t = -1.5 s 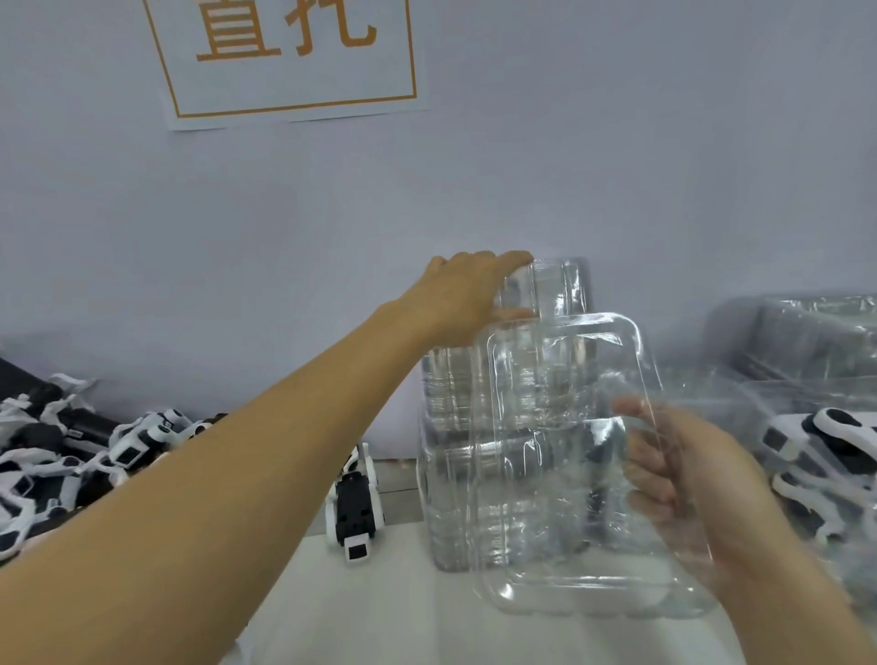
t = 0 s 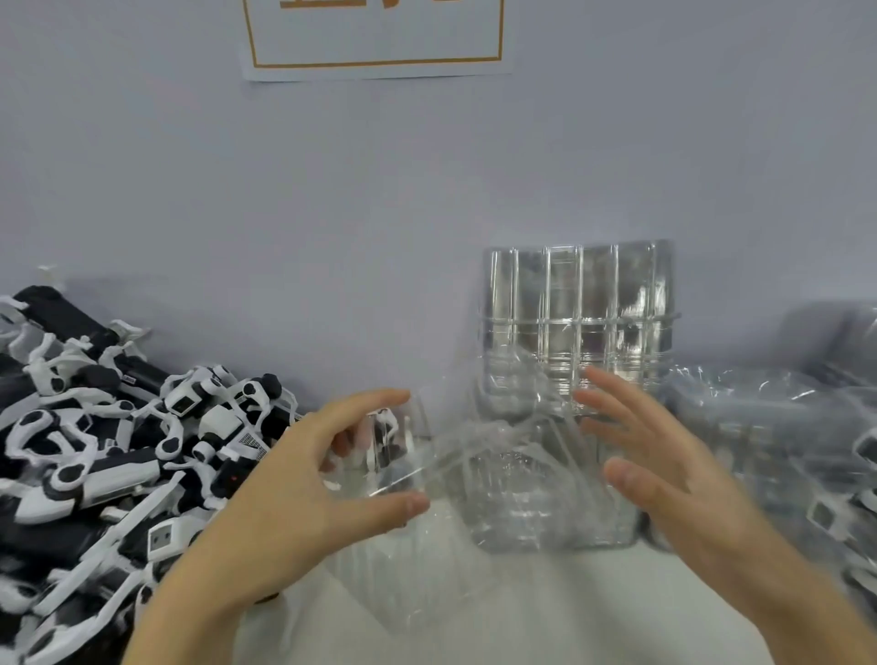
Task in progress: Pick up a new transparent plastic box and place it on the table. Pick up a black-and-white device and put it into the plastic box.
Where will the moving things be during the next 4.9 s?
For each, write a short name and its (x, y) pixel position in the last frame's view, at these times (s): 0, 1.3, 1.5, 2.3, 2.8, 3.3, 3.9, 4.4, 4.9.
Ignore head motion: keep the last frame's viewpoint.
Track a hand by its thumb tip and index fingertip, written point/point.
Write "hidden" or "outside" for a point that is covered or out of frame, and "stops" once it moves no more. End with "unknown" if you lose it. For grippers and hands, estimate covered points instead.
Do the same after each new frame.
transparent plastic box: (445, 500) (505, 628) (505, 641) (498, 633) (507, 628) stops
black-and-white robot dog: (388, 439) (388, 439) (388, 439) (388, 439) (388, 439) (388, 439) (389, 446) (413, 479) (526, 498)
left hand: (425, 512)/(415, 394) (411, 534)/(410, 525) (409, 529)/(397, 519) (400, 538)/(399, 521) (398, 526)/(419, 534) (430, 516)/(383, 472) (386, 432)/(372, 442) (333, 459)/(377, 473) (438, 445)/(502, 505)
right hand: (614, 483)/(593, 369) (576, 527)/(561, 590) (572, 533)/(580, 563) (576, 564)/(575, 535) (599, 561)/(589, 517) (628, 551)/(617, 509) (607, 550)/(597, 505) (577, 533)/(578, 492) (542, 521)/(570, 445)

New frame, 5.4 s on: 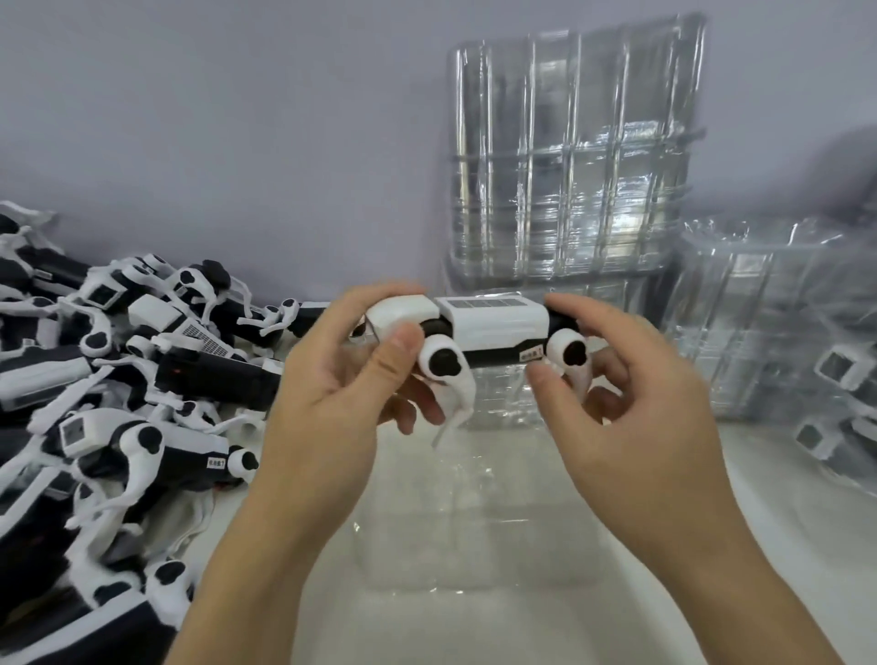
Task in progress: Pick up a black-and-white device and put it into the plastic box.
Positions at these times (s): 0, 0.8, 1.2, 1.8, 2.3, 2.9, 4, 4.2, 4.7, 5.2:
black-and-white robot dog: (482, 329) (469, 373) (465, 437) (470, 447) (472, 450) (457, 455) (485, 450) (484, 451) (486, 451) (469, 454)
left hand: (418, 320)/(443, 309) (392, 418)/(405, 391) (388, 405)/(417, 402) (421, 434)/(426, 403) (413, 446)/(423, 406) (419, 425)/(425, 396) (431, 416)/(423, 400) (433, 413)/(423, 396) (432, 413)/(423, 398) (420, 393)/(427, 401)
right hand: (528, 357)/(539, 300) (464, 405)/(463, 365) (466, 451)/(471, 441) (478, 464)/(454, 427) (462, 452)/(451, 423) (399, 475)/(422, 456) (532, 458)/(539, 433) (532, 468)/(544, 441) (535, 431)/(521, 426) (416, 434)/(424, 413)

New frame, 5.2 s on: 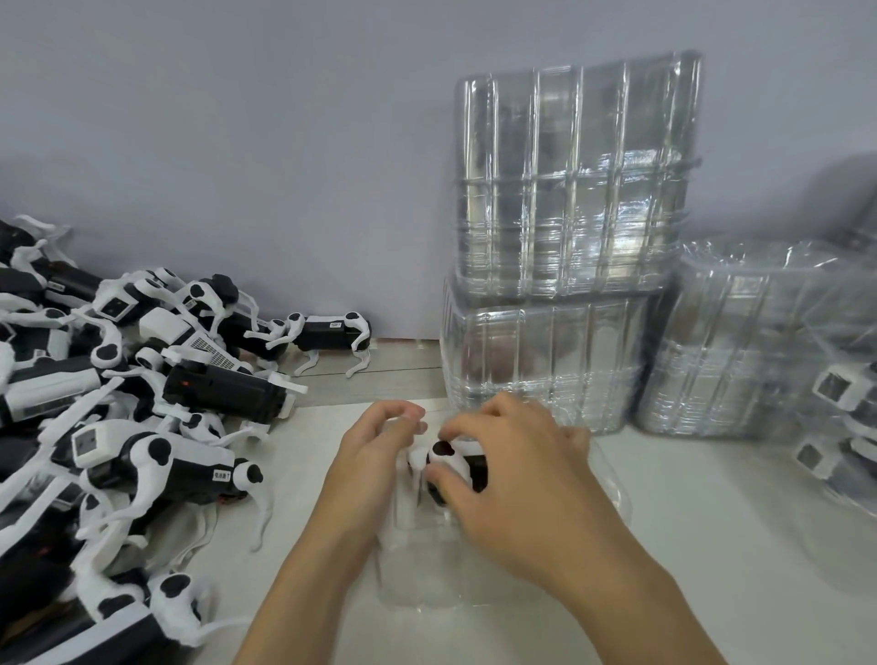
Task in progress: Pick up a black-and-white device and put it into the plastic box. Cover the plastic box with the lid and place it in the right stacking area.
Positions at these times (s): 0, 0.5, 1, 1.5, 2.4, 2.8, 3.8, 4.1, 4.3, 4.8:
transparent plastic box: (493, 514) (495, 516) (501, 515) (509, 521) (510, 519) (506, 510) (542, 377) (350, 334) (343, 334) (358, 339)
black-and-white robot dog: (473, 469) (470, 472) (501, 471) (505, 464) (504, 468) (503, 469) (472, 393) (380, 330) (372, 324) (383, 332)
left hand: (425, 408)/(431, 416) (424, 419)/(434, 412) (457, 417)/(473, 425) (508, 455)/(500, 451) (566, 507)/(522, 437) (552, 559)/(522, 421) (509, 472)/(495, 369) (337, 338)/(370, 321) (297, 336)/(375, 340) (299, 354)/(380, 343)
right hand: (421, 449)/(428, 428) (437, 449)/(417, 425) (522, 439)/(525, 447) (499, 462)/(512, 437) (501, 459)/(520, 441) (502, 456)/(518, 437) (683, 323)/(661, 316) (491, 360)/(477, 339) (420, 396)/(417, 360) (423, 402)/(420, 367)

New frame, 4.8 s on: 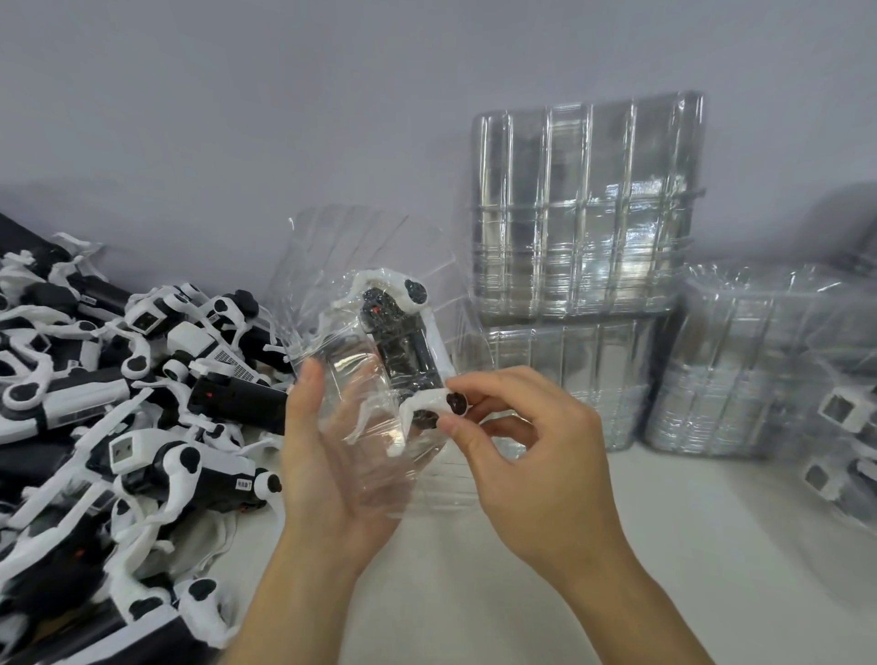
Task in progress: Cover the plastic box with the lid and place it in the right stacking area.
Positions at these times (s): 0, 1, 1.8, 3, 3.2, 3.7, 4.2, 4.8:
transparent plastic box: (381, 357) (407, 368) (442, 409) (520, 388) (557, 398) (569, 466) (654, 446) (616, 524)
black-and-white robot dog: (404, 350) (439, 366) (475, 385) (492, 388) (493, 407) (545, 450) (623, 414) (618, 484)
left hand: (330, 370)/(399, 359) (367, 367)/(419, 361) (406, 411)/(446, 380) (474, 438)/(480, 391) (528, 495)/(510, 381) (600, 572)/(563, 406) (534, 392)/(547, 396) (531, 432)/(540, 452)
right hand: (440, 417)/(439, 384) (492, 384)/(472, 351) (510, 361)/(511, 327) (599, 347)/(563, 354) (611, 360)/(576, 367) (581, 391)/(588, 371) (674, 382)/(653, 379) (684, 423)/(672, 413)

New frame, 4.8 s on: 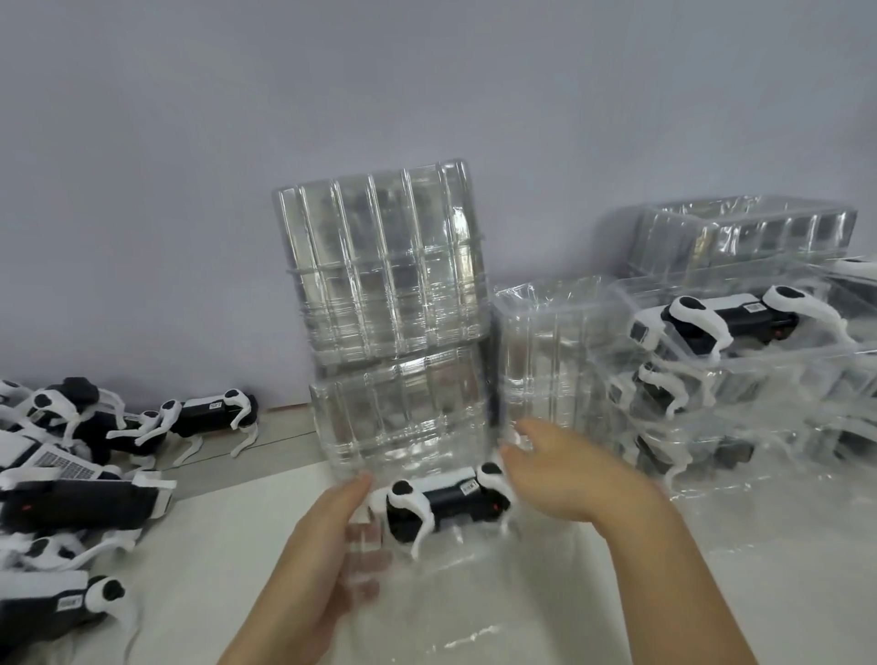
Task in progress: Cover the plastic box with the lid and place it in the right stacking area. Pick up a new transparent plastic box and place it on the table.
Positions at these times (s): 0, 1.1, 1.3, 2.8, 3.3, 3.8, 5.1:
transparent plastic box: (445, 542) (547, 512) (549, 514) (672, 489) (682, 486) (676, 481) (676, 481)
black-and-white robot dog: (445, 503) (553, 479) (560, 479) (667, 454) (682, 454) (674, 455) (674, 455)
transparent plastic box: hidden hidden hidden hidden hidden (387, 232) (420, 121)
transparent plastic box: hidden hidden hidden hidden hidden (387, 217) (414, 103)
left hand: (376, 471)/(394, 485) (444, 530)/(478, 517) (458, 519)/(486, 512) (559, 461)/(593, 459) (568, 472)/(591, 459) (429, 212)/(408, 146) (436, 206)/(391, 137)
right hand: (503, 433)/(505, 423) (390, 429)/(371, 413) (402, 423)/(380, 409) (512, 403)/(490, 393) (528, 396)/(506, 385) (521, 384)/(502, 367) (440, 291)/(449, 249)

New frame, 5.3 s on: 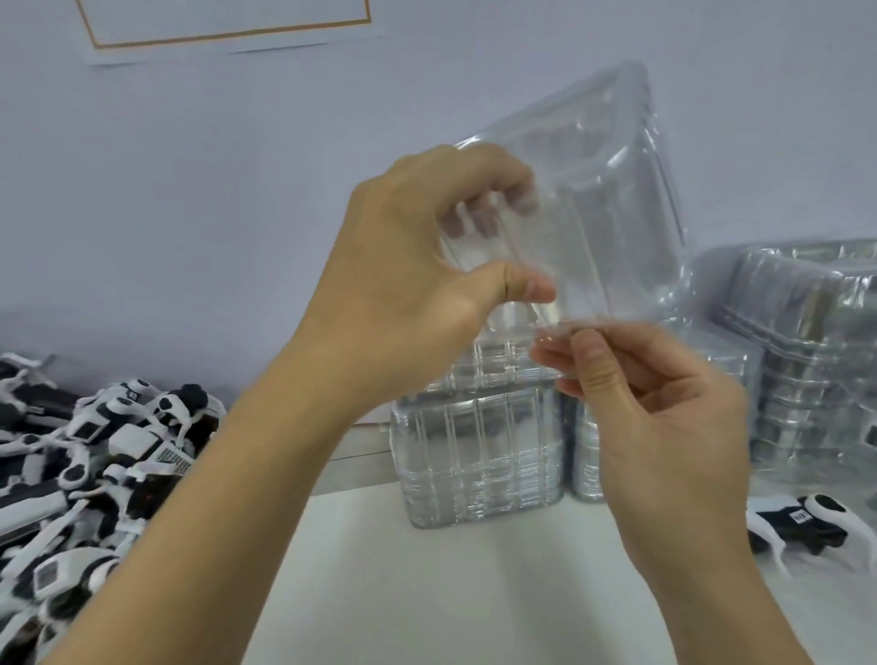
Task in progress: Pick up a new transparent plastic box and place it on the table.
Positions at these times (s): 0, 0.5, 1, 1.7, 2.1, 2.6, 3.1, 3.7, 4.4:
transparent plastic box: (565, 217) (568, 249) (609, 397) (610, 422) (508, 451) (429, 495) (410, 514) (431, 543) (433, 598)
transparent plastic box: (562, 199) (570, 196) (475, 208) (472, 258) stops
left hand: (560, 288)/(525, 223) (571, 251)/(550, 199) (519, 215)/(502, 177) (434, 306)/(455, 305) (443, 447)/(414, 425) (340, 473)/(314, 417) (325, 445)/(321, 429) (268, 456)/(278, 452) (263, 476)/(258, 464)
right hand: (587, 335)/(568, 321) (584, 353)/(571, 352) (660, 439)/(697, 445) (673, 459)/(680, 447) (583, 481)/(606, 467) (544, 427)/(523, 397) (475, 465)/(500, 409) (481, 531)/(506, 469) (503, 508)/(531, 510)

